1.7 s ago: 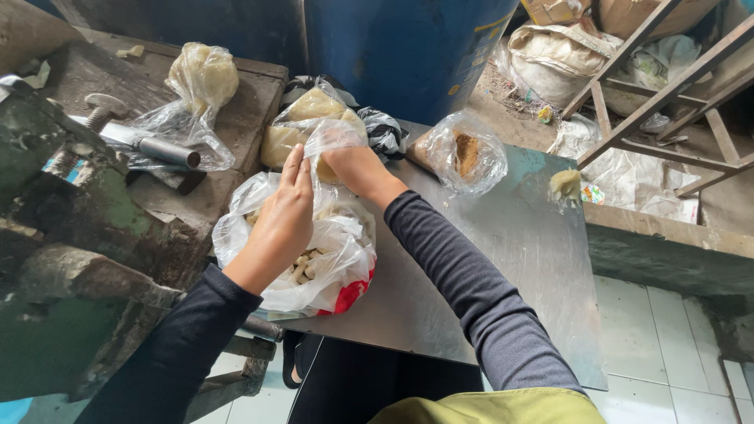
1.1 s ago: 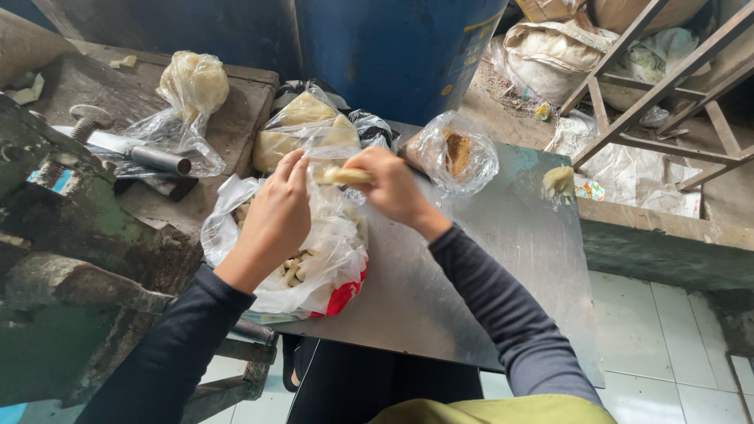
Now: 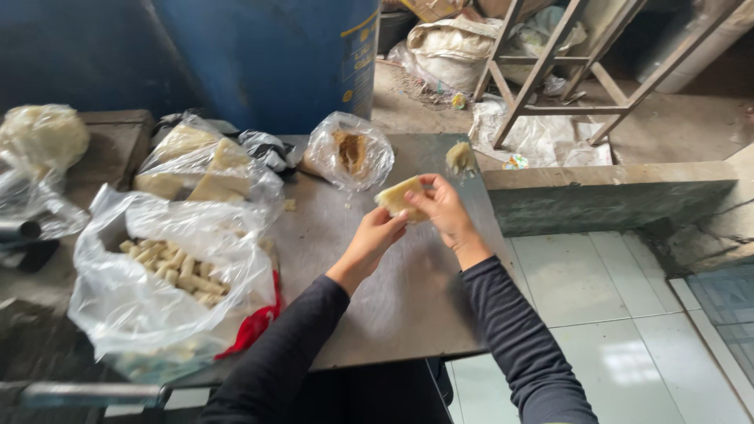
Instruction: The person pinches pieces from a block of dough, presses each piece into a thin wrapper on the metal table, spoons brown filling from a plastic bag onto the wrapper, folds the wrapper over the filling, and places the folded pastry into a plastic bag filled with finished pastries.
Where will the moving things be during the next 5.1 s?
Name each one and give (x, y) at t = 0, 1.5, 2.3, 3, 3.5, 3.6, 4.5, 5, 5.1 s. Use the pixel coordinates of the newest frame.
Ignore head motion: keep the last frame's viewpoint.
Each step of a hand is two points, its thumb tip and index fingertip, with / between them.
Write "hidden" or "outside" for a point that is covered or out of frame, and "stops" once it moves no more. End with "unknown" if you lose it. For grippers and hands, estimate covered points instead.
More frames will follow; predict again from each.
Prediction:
stack of pale dough wrappers: (402, 198) (380, 209) (377, 210) (383, 210) (384, 205) (384, 205) (379, 212) stops
left hand: (406, 212)/(410, 208) (382, 214)/(385, 216) (363, 211)/(371, 207) (370, 210)/(379, 209) (388, 219)/(390, 209) (387, 217)/(390, 210) (376, 210)/(376, 212) (367, 209)/(369, 212) (368, 209)/(369, 212)
right hand: (410, 193)/(414, 182) (388, 219)/(391, 217) (425, 194)/(420, 191) (415, 194)/(416, 179) (398, 215)/(393, 207) (399, 214)/(395, 210) (424, 195)/(420, 194) (429, 199)/(422, 194) (427, 202)/(421, 196)

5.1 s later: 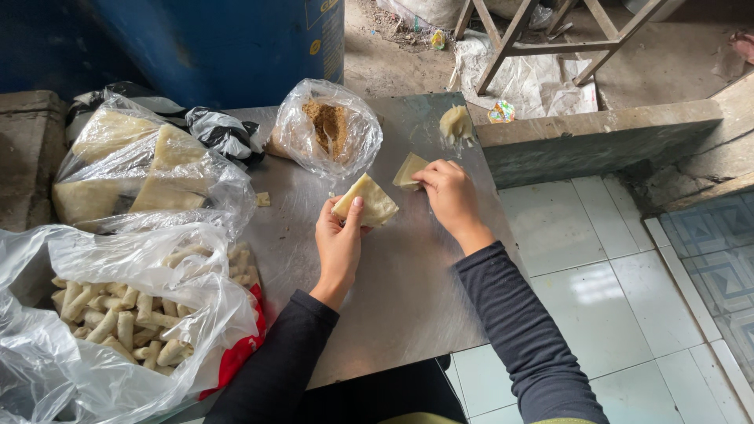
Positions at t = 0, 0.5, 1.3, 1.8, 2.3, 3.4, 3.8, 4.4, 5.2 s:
left hand: (357, 199)/(358, 199) (359, 198)/(360, 198) (358, 199)/(365, 199) (372, 204)/(376, 197) (381, 209)/(374, 197) (380, 215)/(370, 202) (377, 212)/(369, 199) (369, 211)/(367, 204) (376, 210)/(368, 207)
right hand: (422, 182)/(415, 176) (418, 185)/(411, 180) (399, 193)/(403, 176) (388, 206)/(384, 198) (388, 208)/(388, 204) (386, 208)/(387, 206) (386, 205)/(386, 206) (378, 223)/(383, 208) (388, 202)/(382, 202)

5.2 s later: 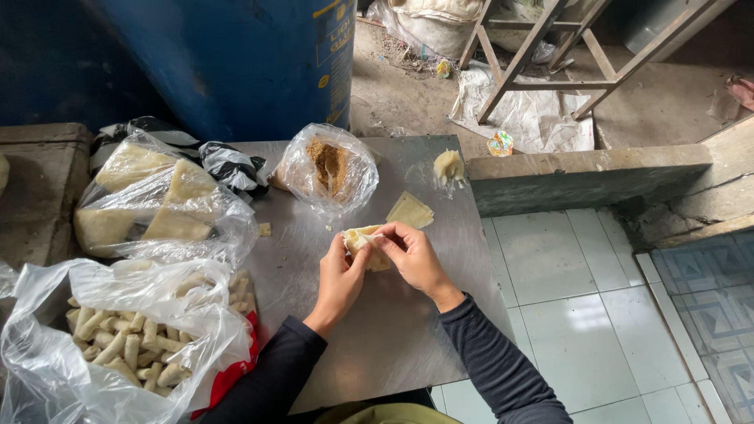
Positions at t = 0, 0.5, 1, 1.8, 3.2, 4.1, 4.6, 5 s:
thin square dough wrapper: (366, 239) (361, 257) (371, 254) (391, 230) (395, 235) (395, 239) (388, 243) (381, 236)
left hand: (368, 245)/(361, 240) (363, 243)/(359, 235) (362, 241)/(362, 244) (343, 236)/(347, 232) (347, 237)/(352, 236) stops
right hand: (380, 239)/(374, 237) (386, 229)/(378, 227) (392, 228)/(384, 230) (409, 228)/(404, 221) (431, 217)/(433, 217) (432, 213)/(433, 210) (412, 198)/(409, 194) (408, 197)/(410, 197)

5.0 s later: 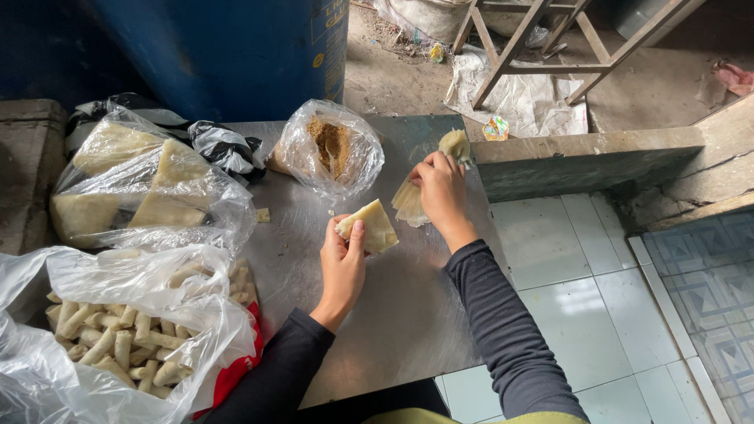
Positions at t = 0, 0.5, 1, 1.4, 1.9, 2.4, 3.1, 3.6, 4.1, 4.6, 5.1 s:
thin square dough wrapper: hidden hidden hidden hidden hidden (379, 215) (379, 229) (418, 184) (440, 177) (416, 208) (415, 210)
left hand: (358, 223)/(361, 222) (358, 222)/(361, 221) (357, 222)/(360, 221) (358, 221)/(363, 220) (334, 225)/(364, 214) (380, 228)/(367, 215) (360, 218)/(359, 229) (345, 216)/(355, 220) (350, 217)/(354, 219) (354, 220)/(356, 222) (356, 221)/(358, 225)
right hand: (412, 179)/(414, 179) (418, 178)/(415, 177) (416, 174)/(415, 172) (431, 162)/(423, 159) (373, 247)/(382, 221) (392, 205)/(384, 211) (393, 213)/(383, 218) (449, 163)/(419, 179) (445, 174)/(443, 169) (429, 209)/(419, 201) (433, 210)/(420, 201)

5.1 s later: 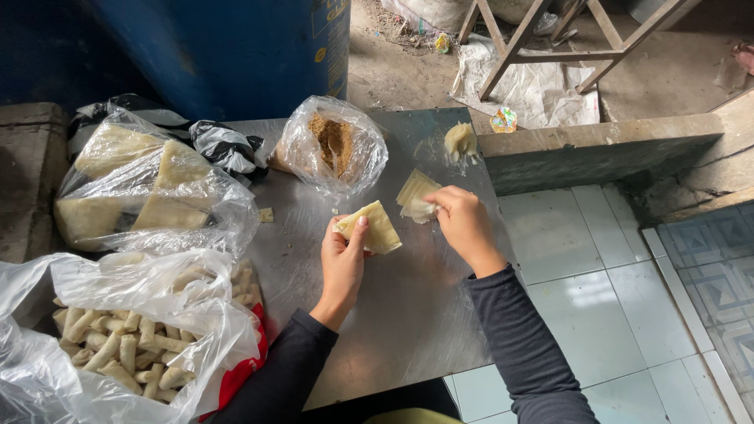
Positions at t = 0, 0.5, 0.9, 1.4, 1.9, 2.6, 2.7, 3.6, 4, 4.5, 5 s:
stack of pale dough wrappers: (370, 227) (370, 227) (370, 227) (371, 227) (371, 228) (373, 229) (373, 229) (380, 228) (379, 212) (379, 223) (382, 222)
thin square dough wrapper: (421, 206) (444, 188) (419, 207) (416, 207) (426, 205) (416, 208) (416, 208) (425, 190) stops
left hand: (361, 219)/(363, 222) (359, 218)/(362, 221) (360, 218)/(362, 221) (362, 219)/(364, 222) (362, 220)/(364, 222) (364, 220)/(366, 221) (364, 220)/(366, 220) (349, 219)/(371, 222) (350, 221)/(382, 212) (381, 227)/(376, 215) (382, 232)/(375, 221)
right hand: (439, 206)/(425, 197) (464, 174)/(455, 175) (432, 204)/(422, 195) (429, 208)/(417, 200) (455, 172)/(440, 173) (430, 213)/(422, 209) (432, 211)/(425, 207) (393, 239)/(397, 220) (390, 230)/(394, 220) (395, 220)/(388, 222) (399, 212)/(394, 213)

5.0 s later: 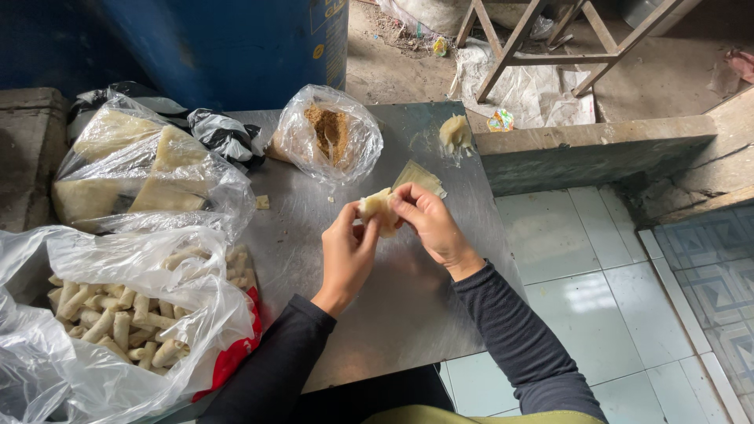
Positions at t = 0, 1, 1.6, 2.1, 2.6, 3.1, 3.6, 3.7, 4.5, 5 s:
stack of pale dough wrappers: (377, 210) (362, 205) (364, 208) (364, 207) (367, 209) (379, 211) (380, 212) (375, 213) (374, 216) (362, 208)
thin square dough wrapper: (382, 204) (413, 195) (417, 197) (412, 196) (411, 192) (417, 176) (417, 176) (417, 176) (417, 176) hidden
thin square dough wrapper: hidden hidden hidden hidden hidden hidden (388, 206) (399, 195) (384, 211) (424, 192)
left hand: (377, 219)/(371, 209) (352, 209)/(354, 201) (357, 210)/(357, 204) (357, 210)/(357, 203) (361, 210)/(361, 204) (385, 222)/(378, 207) (378, 218)/(376, 207) (375, 217)/(372, 206) (364, 218)/(369, 207) (351, 216)/(353, 201)
right hand: (394, 200)/(389, 201) (424, 201)/(420, 198) (435, 189)/(433, 183) (425, 198)/(420, 194) (410, 207)/(417, 202) (389, 217)/(388, 211) (405, 197)/(397, 199) (416, 190)/(407, 190) (401, 209)/(401, 197) (444, 175)/(444, 173)

